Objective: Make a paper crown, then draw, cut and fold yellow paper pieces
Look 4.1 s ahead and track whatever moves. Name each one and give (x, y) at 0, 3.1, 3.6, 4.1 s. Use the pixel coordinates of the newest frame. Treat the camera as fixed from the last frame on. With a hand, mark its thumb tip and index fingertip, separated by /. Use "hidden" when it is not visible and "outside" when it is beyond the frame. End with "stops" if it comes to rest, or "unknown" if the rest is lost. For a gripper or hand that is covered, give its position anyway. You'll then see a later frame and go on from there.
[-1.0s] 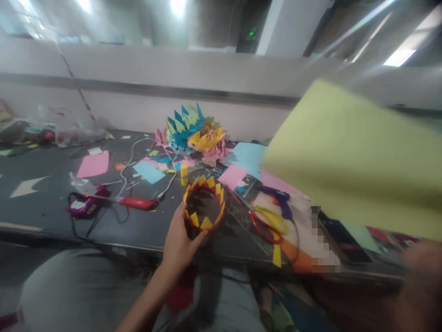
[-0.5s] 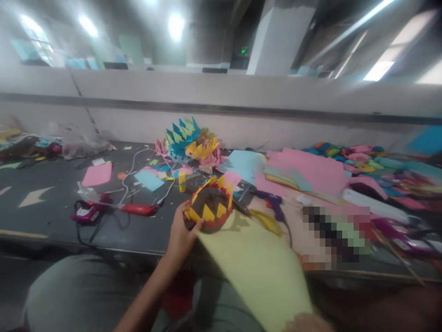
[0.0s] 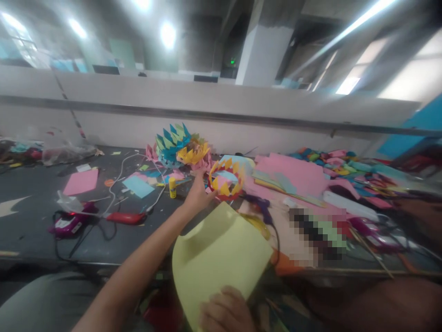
yellow paper sheet: hidden hidden (208, 241) (191, 256)
yellow paper sheet: hidden (269, 171) (265, 186) (250, 242)

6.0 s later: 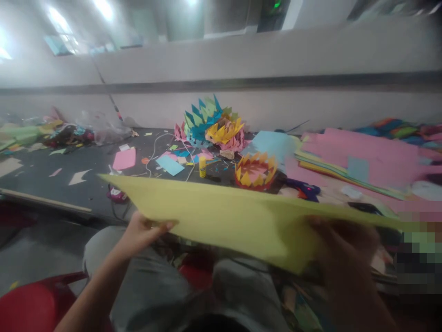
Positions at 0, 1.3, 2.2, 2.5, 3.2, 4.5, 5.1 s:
yellow paper sheet: (238, 221) (224, 185) (227, 185) (228, 185) (225, 184) (226, 182) (220, 187)
yellow paper sheet: (249, 221) (227, 183) (228, 184) (229, 184) (227, 184) (227, 181) (220, 187)
left hand: (169, 225)/(169, 216) (182, 198)/(178, 191) (185, 199)/(183, 192) (186, 200)/(183, 194) (188, 198)/(187, 195) (194, 201)/(194, 197) (222, 216)/(220, 199)

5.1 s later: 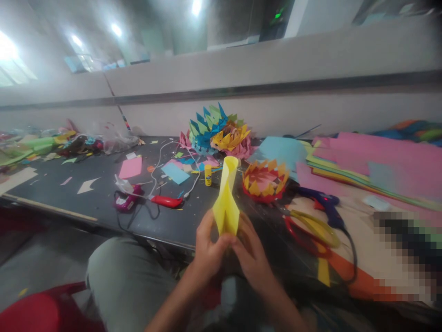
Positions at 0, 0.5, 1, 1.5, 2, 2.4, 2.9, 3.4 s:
yellow paper sheet: (227, 198) (224, 199) (234, 208) (235, 208) (236, 206) stops
yellow paper sheet: (227, 198) (224, 199) (234, 208) (235, 208) (236, 206) stops
left hand: (230, 232)/(227, 211) (216, 216)/(223, 216) (216, 220)/(220, 219) (222, 221)/(222, 214) (224, 221)/(223, 212) (224, 217)/(223, 208) (225, 210)/(225, 205) (226, 208)/(225, 203)
right hand: (229, 232)/(227, 208) (234, 224)/(244, 201) (233, 217)/(235, 206) (233, 216)/(234, 207) (234, 215)/(234, 205) stops

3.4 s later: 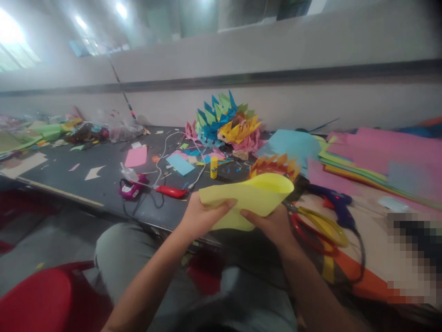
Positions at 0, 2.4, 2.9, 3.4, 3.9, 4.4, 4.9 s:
yellow paper sheet: (244, 198) (236, 315) (236, 307) (206, 234) (238, 224) (230, 238) (232, 237)
yellow paper sheet: (244, 198) (236, 315) (236, 307) (206, 234) (238, 224) (230, 238) (232, 237)
left hand: (234, 201)/(232, 196) (190, 275)/(180, 294) unknown
right hand: (240, 210)/(243, 197) (282, 312)/outside (258, 308)/(261, 331) unknown

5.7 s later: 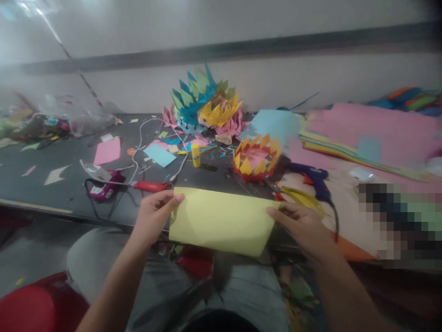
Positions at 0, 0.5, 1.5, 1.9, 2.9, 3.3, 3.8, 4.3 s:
yellow paper sheet: (221, 220) (217, 222) (208, 204) (204, 200) (207, 199) (207, 189) stops
yellow paper sheet: (221, 220) (217, 222) (208, 204) (204, 200) (207, 199) (207, 189) stops
left hand: (182, 195)/(183, 196) (178, 201)/(177, 208) (185, 197)/(193, 194) (216, 213)/(203, 195) (220, 223)/(205, 195) (226, 203)/(211, 183) (219, 220)/(206, 189) (213, 229)/(205, 191)
right hand: (265, 207)/(264, 214) (252, 204)/(258, 216) (216, 173)/(219, 171) (218, 174)/(214, 164) (253, 195)/(257, 201) (233, 203)/(228, 200) stops

